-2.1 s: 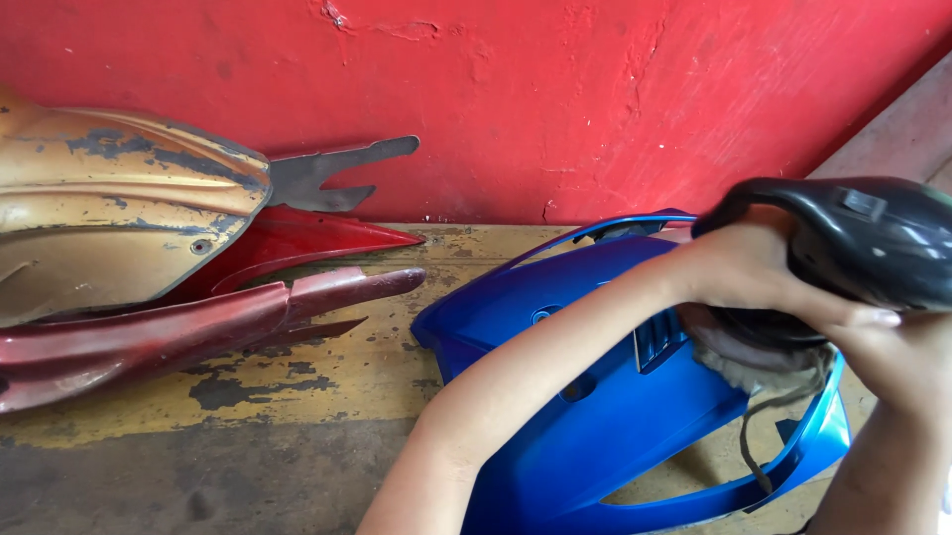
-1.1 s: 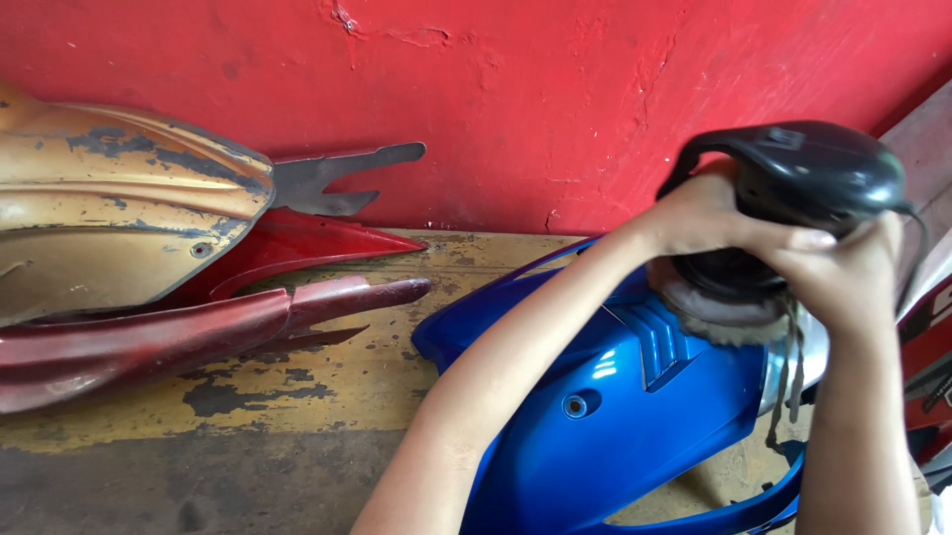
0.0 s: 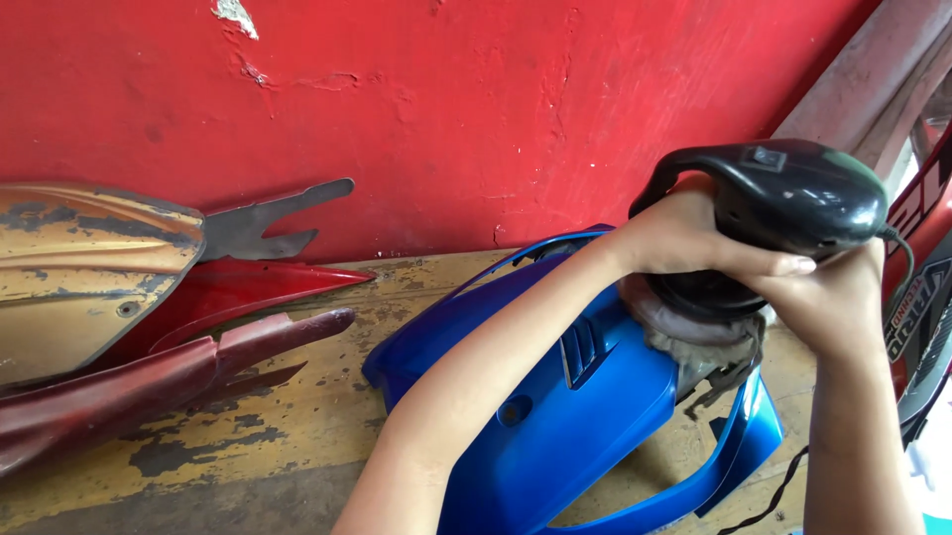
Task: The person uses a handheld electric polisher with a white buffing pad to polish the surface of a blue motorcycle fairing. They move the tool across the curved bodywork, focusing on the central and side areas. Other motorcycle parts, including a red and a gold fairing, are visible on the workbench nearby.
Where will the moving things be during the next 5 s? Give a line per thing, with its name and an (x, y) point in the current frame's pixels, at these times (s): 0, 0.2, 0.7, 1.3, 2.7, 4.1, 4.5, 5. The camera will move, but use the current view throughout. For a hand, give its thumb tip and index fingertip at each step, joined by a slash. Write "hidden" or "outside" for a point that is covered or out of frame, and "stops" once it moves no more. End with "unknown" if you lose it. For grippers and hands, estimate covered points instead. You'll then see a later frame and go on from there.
black electric polisher with buffing pad: (756, 235) (727, 209) (812, 236) (819, 241) (863, 301) (829, 325) (870, 363) (799, 331)
left hand: (788, 275)/(800, 235) (755, 233)/(763, 198) (846, 285)/(858, 237) (860, 288)/(868, 235) (907, 367)/(918, 312) (872, 396)/(916, 259) (930, 439)/outside (833, 407)/(868, 286)
right hand: (734, 247)/(757, 197) (710, 218)/(735, 168) (775, 247)/(817, 187) (788, 254)/(823, 206) (821, 305)/(886, 249) (779, 329)/(831, 286) (825, 359)/(882, 313) (755, 344)/(806, 285)

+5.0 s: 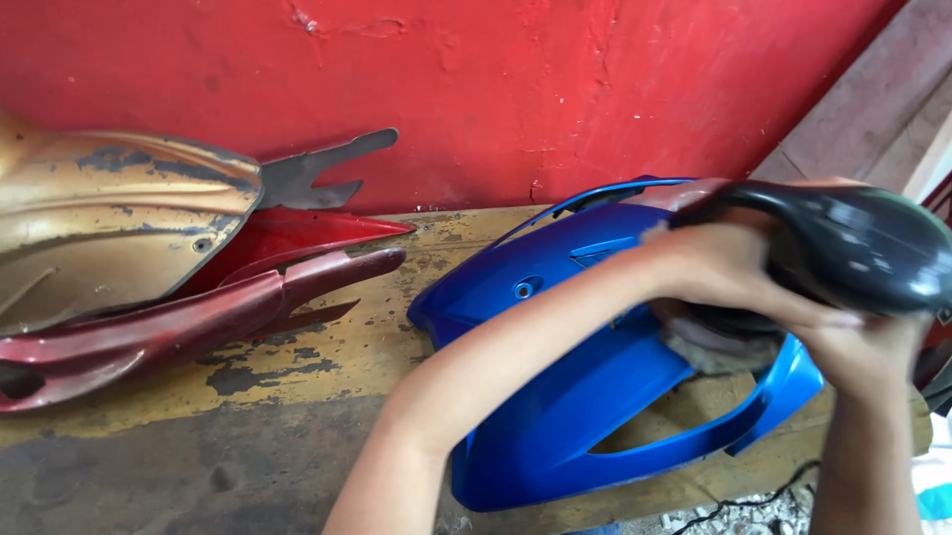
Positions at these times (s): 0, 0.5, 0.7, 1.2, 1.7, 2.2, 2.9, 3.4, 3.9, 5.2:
black electric polisher with buffing pad: (811, 267) (684, 210) (702, 204) (647, 181) (628, 168) (639, 149) (632, 146) (648, 134) (639, 153) (575, 210)
left hand: (839, 331)/(879, 220) (706, 241)/(725, 187) (723, 235)/(743, 185) (668, 205)/(682, 153) (640, 182)/(659, 138) (657, 159)/(675, 118) (648, 152)/(661, 117) (666, 142)/(683, 104) (658, 163)/(665, 117) (587, 228)/(597, 178)
right hand: (768, 285)/(820, 226) (669, 223)/(692, 179) (677, 218)/(700, 161) (637, 198)/(649, 159) (620, 179)/(637, 153) (623, 162)/(637, 132) (620, 155)/(638, 131) (638, 145)/(653, 118) (623, 169)/(638, 139) (572, 230)/(589, 194)

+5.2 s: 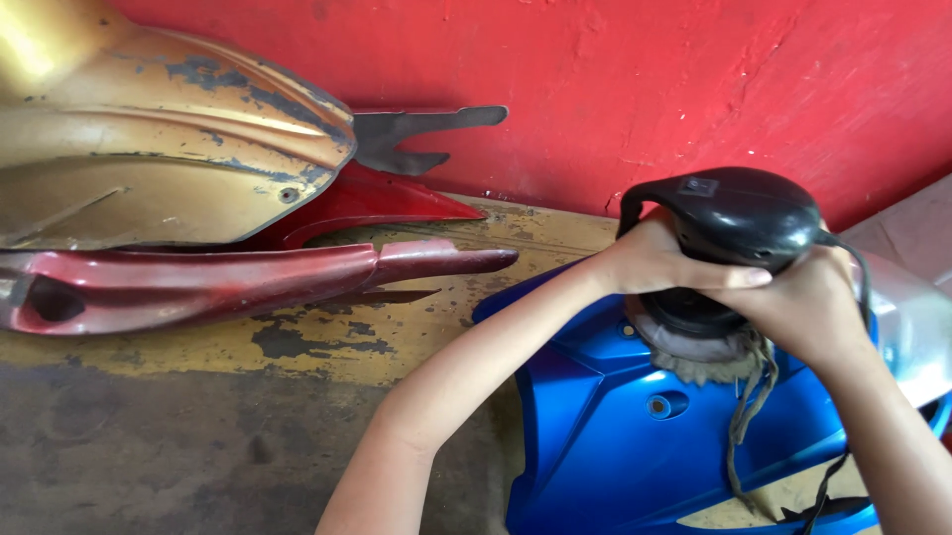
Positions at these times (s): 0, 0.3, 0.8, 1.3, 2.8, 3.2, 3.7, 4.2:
black electric polisher with buffing pad: (721, 257) (661, 243) (644, 257) (624, 283) (632, 347) (618, 353) (659, 383) (659, 395)
left hand: (749, 287)/(763, 231) (687, 265)/(700, 218) (671, 279)/(685, 228) (655, 314)/(662, 254) (666, 393)/(666, 283) (653, 400)/(655, 289) (697, 449)/(701, 337) (700, 468)/(704, 350)
right hand: (707, 276)/(732, 241) (655, 265)/(674, 235) (638, 276)/(656, 248) (619, 304)/(637, 255) (621, 374)/(655, 281) (607, 376)/(638, 290) (648, 411)/(683, 330) (652, 426)/(691, 343)

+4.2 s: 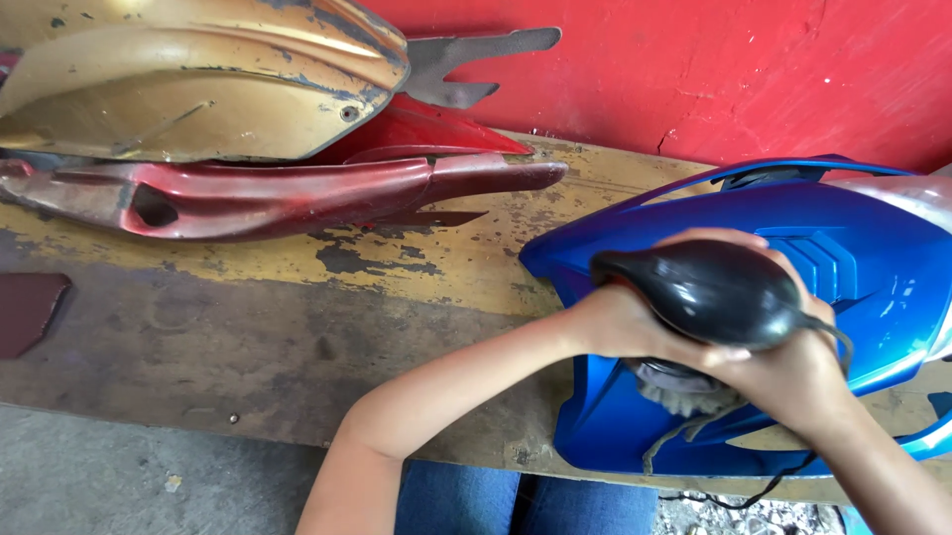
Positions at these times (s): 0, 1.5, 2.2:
black electric polisher with buffing pad: (699, 309) (693, 346) (749, 374)
left hand: (735, 366)/(748, 259) (708, 396)/(731, 290) (764, 443)/(810, 318)
right hand: (689, 344)/(735, 265) (672, 389)/(719, 294) (716, 404)/(776, 328)

